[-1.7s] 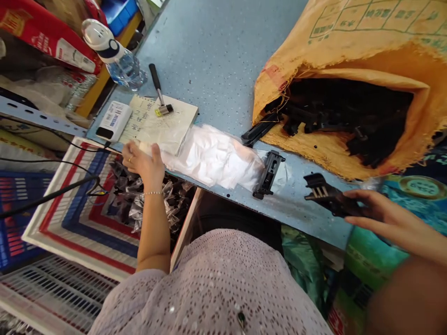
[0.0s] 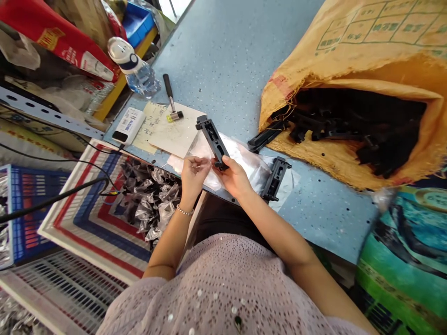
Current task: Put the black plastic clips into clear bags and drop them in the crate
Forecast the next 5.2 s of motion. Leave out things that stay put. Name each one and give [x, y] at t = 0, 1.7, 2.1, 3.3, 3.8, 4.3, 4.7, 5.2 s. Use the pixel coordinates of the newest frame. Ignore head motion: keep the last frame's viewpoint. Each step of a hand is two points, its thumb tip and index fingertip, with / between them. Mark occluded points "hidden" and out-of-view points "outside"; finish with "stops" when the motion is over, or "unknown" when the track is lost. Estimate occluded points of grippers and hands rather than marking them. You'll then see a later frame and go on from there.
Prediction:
black plastic clip: [275, 179] [275, 179] [275, 179] [231, 157] [157, 210] hidden hidden hidden
black plastic clip: [264, 137] [264, 137] [264, 137] [264, 137] [264, 137] [266, 137] [291, 147] [286, 190]
clear plastic bag: hidden hidden hidden [222, 155] [171, 202] hidden hidden hidden
left hand: [209, 166]/[200, 163] [150, 173]/[148, 176] [193, 184]/[195, 185] [222, 189]/[239, 178] [166, 210]/[164, 194] [159, 177]/[157, 175] [209, 197]/[215, 195] [293, 171]/[289, 167]
right hand: [222, 157]/[219, 158] [233, 197]/[226, 194] [289, 176]/[288, 178] [231, 165]/[232, 156] [196, 233]/[183, 221] [260, 153]/[251, 142] [291, 146]/[285, 135] [300, 172]/[297, 172]

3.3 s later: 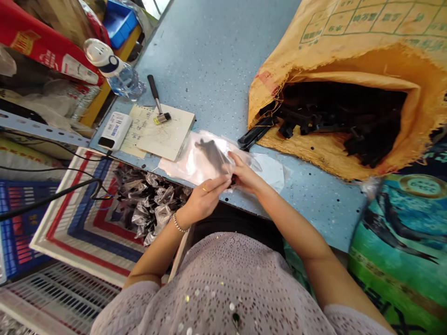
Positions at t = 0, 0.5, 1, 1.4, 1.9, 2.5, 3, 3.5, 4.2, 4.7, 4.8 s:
black plastic clip: [217, 158] [146, 217] hidden hidden hidden hidden hidden hidden hidden hidden hidden
black plastic clip: [254, 134] [254, 134] [254, 135] [279, 143] [278, 187] [281, 186] [299, 205] stops
black plastic clip: hidden hidden hidden hidden [312, 121] [317, 124] [297, 158] [276, 161] [289, 202] stops
black plastic clip: hidden hidden hidden hidden hidden hidden [318, 115] [318, 115] [285, 146] [279, 189] [279, 189]
clear plastic bag: [212, 155] [163, 207] hidden hidden hidden hidden hidden hidden hidden hidden hidden
left hand: [214, 190]/[228, 178] [158, 215]/[156, 199] [152, 181]/[149, 179] [201, 199]/[208, 196] [281, 168]/[278, 163] [283, 173]/[279, 163] [288, 150]/[288, 144] [273, 156]/[269, 141] [277, 151]/[273, 146] [273, 157]/[274, 165] [269, 155]/[273, 163]
right hand: [221, 166]/[223, 155] [187, 237]/[174, 226] [250, 151]/[240, 140] [278, 143]/[272, 132] [288, 168]/[286, 168] [305, 131]/[304, 127] [312, 167]/[287, 172] [273, 178]/[272, 184] [273, 166]/[285, 144] [282, 160]/[281, 164] [270, 184]/[272, 184]

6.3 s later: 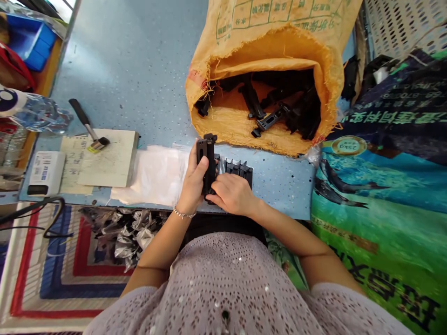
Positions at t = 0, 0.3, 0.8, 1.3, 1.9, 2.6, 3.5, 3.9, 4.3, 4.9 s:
black plastic clip: [207, 165] [204, 178] hidden hidden hidden hidden [197, 191] [197, 191] [197, 191] [212, 183]
black plastic clip: [251, 99] [251, 99] [212, 165] [200, 171] [213, 184] [184, 160] [132, 178] [116, 212] [56, 266] hidden
clear plastic bag: hidden hidden hidden hidden hidden [162, 173] [148, 176] [141, 181] [124, 231] hidden
left hand: [203, 157]/[197, 139] [206, 169]/[196, 153] [206, 163]/[208, 147] [203, 161]/[204, 151] [212, 177]/[214, 165] [165, 178]/[163, 181] [143, 187]/[150, 181] [137, 195]/[134, 174] [130, 255]/[134, 241] [112, 218]/[109, 220]
right hand: [206, 197]/[216, 191] [244, 119]/[245, 120] [230, 166]/[225, 168] [206, 181]/[214, 184] [239, 179]/[225, 171] [202, 171]/[198, 167] [160, 179]/[164, 179] [164, 199]/[162, 210] [159, 233]/[157, 234] [223, 179]/[216, 171]

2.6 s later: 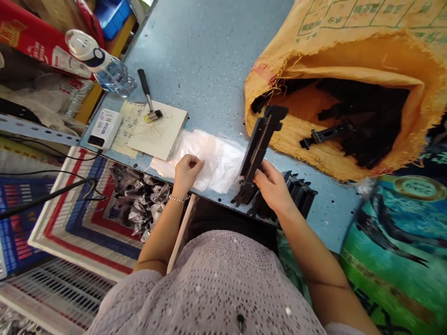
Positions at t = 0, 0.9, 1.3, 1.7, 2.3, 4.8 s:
black plastic clip: [258, 149] [203, 151] [188, 178] [148, 208] hidden hidden
clear plastic bag: [201, 156] [190, 155] [184, 158] [164, 199] hidden hidden
left hand: [203, 162]/[200, 164] [182, 164]/[190, 161] [176, 169]/[181, 149] [164, 222]/[172, 211] [146, 183]/[142, 184] unknown
right hand: [251, 166]/[245, 160] [204, 161]/[204, 162] [203, 181]/[196, 191] [195, 211]/[190, 211] [262, 180]/[255, 170] [216, 167]/[209, 157]

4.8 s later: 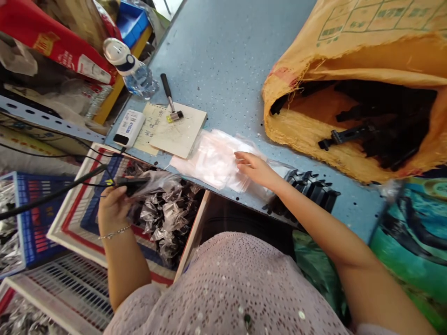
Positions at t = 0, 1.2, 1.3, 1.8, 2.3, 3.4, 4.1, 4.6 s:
black plastic clip: [318, 195] [318, 195] [318, 195] [318, 195] [318, 195] [318, 195] [309, 197] [297, 169]
black plastic clip: [306, 189] [306, 189] [302, 186] [287, 194] [244, 165] [219, 179] hidden hidden
black plastic clip: [290, 183] [283, 192] hidden hidden hidden hidden hidden hidden
clear plastic bag: hidden hidden hidden [223, 157] [216, 156] [210, 164] hidden hidden
right hand: [235, 165]/[228, 156] [275, 193]/[279, 195] [281, 196]/[290, 195] [296, 204]/[303, 193] [257, 173]/[253, 165] [230, 192]/[223, 191] [300, 202]/[312, 208] [293, 181]/[290, 175]

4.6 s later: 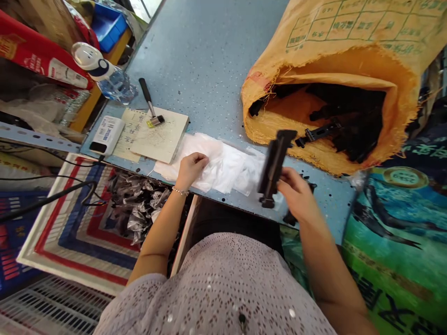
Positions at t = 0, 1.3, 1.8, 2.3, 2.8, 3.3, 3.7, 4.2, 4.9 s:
black plastic clip: [305, 203] [305, 203] [305, 203] [304, 199] [261, 166] [218, 147] [213, 149] [209, 162] hidden
black plastic clip: [275, 167] [210, 172] [155, 224] hidden hidden hidden hidden hidden hidden
clear plastic bag: [210, 158] [187, 155] [170, 217] hidden hidden hidden hidden hidden hidden
clear plastic bag: hidden hidden hidden hidden [211, 155] [196, 153] [195, 155] [202, 157] hidden
left hand: [209, 160]/[205, 162] [185, 187]/[183, 165] [158, 218]/[164, 208] [168, 193]/[165, 194] [214, 162]/[212, 163] [197, 160]/[189, 160] [187, 165]/[193, 160] [205, 183]/[217, 167] [149, 206]/[142, 208]
right hand: [271, 179]/[270, 174] [208, 179]/[203, 183] [214, 221]/[202, 212] [301, 210]/[308, 214] [258, 178]/[253, 175] [219, 157]/[215, 159] [216, 158]/[212, 160] [216, 171]/[213, 159] [227, 182]/[222, 178]

